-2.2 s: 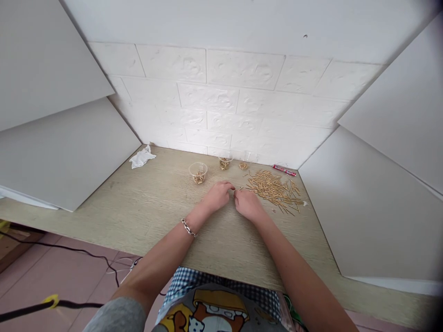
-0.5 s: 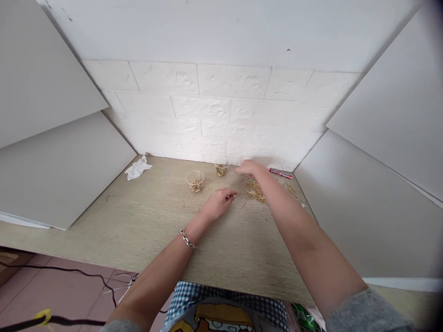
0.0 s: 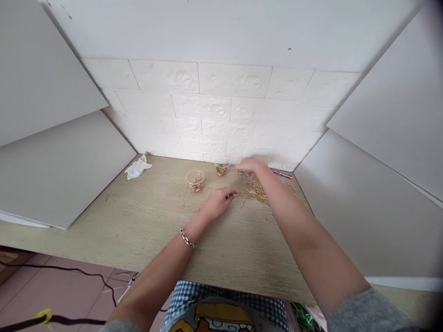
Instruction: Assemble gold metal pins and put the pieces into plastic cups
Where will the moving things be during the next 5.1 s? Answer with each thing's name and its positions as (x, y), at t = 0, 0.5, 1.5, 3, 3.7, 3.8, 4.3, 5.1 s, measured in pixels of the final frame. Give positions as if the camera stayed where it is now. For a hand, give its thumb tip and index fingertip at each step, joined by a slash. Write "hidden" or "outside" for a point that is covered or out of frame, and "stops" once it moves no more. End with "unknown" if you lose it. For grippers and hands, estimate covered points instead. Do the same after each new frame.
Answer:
left hand: (234, 196)/(238, 194) (232, 196)/(236, 194) (226, 195)/(233, 192) (243, 198)/(244, 196) (240, 193)/(241, 194) stops
right hand: (236, 172)/(242, 171) (235, 171)/(239, 171) (239, 160)/(242, 166) (245, 194)/(245, 181) (241, 196)/(237, 193) (241, 197)/(237, 193) (240, 197)/(237, 194) (242, 197)/(241, 194)

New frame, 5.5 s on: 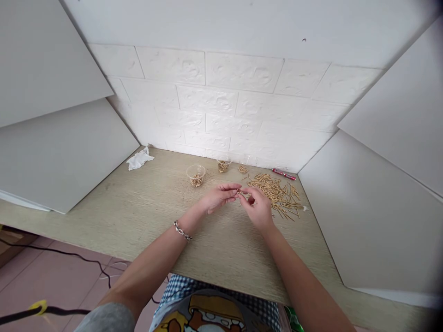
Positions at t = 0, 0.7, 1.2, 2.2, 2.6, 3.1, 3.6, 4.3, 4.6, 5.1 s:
left hand: (239, 193)/(240, 188) (239, 195)/(238, 190) (239, 195)/(238, 192) (239, 197)/(241, 192) (239, 196)/(239, 191) (240, 192)/(235, 195) (241, 192)/(236, 201) (239, 191)/(238, 198) stops
right hand: (241, 196)/(240, 192) (241, 196)/(239, 193) (240, 195)/(240, 192) (240, 195)/(239, 196) (241, 194)/(241, 201) (242, 194)/(241, 194) (244, 192)/(242, 196) (240, 195)/(238, 196) stops

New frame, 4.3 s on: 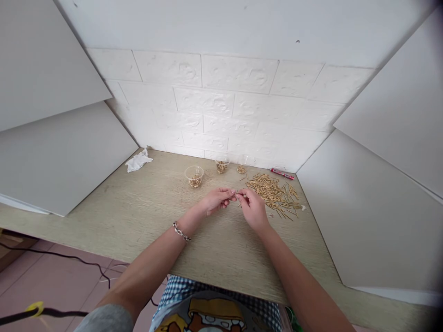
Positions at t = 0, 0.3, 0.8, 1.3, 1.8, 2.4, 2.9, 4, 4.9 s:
right hand: (238, 195)/(236, 196) (240, 195)/(236, 195) (239, 196)/(236, 196) (240, 195)/(237, 194) (237, 195)/(235, 195) (245, 190)/(244, 190) (245, 190)/(244, 191) (243, 195)/(241, 195) (242, 194)/(239, 195)

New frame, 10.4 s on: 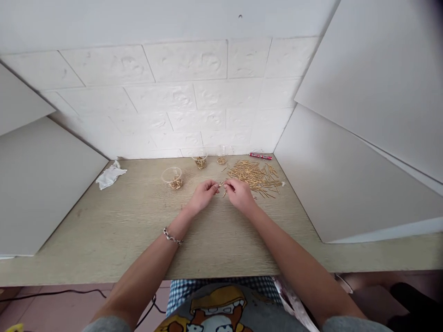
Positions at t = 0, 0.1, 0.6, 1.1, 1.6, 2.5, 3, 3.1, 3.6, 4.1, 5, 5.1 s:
left hand: (219, 185)/(218, 191) (219, 185)/(218, 191) (217, 185)/(217, 190) (217, 185)/(216, 192) (216, 186)/(216, 192) (214, 185)/(215, 191) (214, 185)/(215, 191) (215, 185)/(215, 191) (216, 185)/(216, 190) (217, 182)/(217, 188) (207, 175)/(216, 185) (206, 175)/(215, 184)
right hand: (226, 185)/(222, 187) (226, 185)/(222, 186) (225, 186)/(221, 187) (224, 186)/(219, 188) (224, 187)/(219, 188) (223, 187)/(218, 188) (222, 187)/(218, 188) (222, 187)/(218, 189) (222, 187)/(218, 187) (221, 190)/(217, 193) (220, 190)/(223, 197) (220, 192)/(223, 198)

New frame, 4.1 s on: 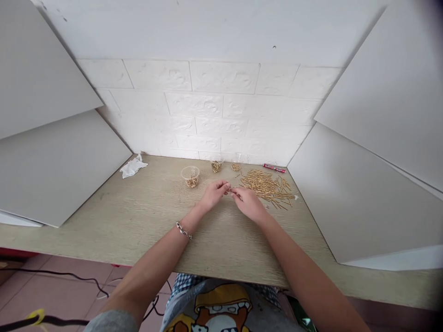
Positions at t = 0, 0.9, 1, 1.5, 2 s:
left hand: (232, 184)/(231, 191) (224, 177)/(229, 187) (222, 176)/(229, 187) (225, 178)/(231, 189) (226, 178)/(231, 189)

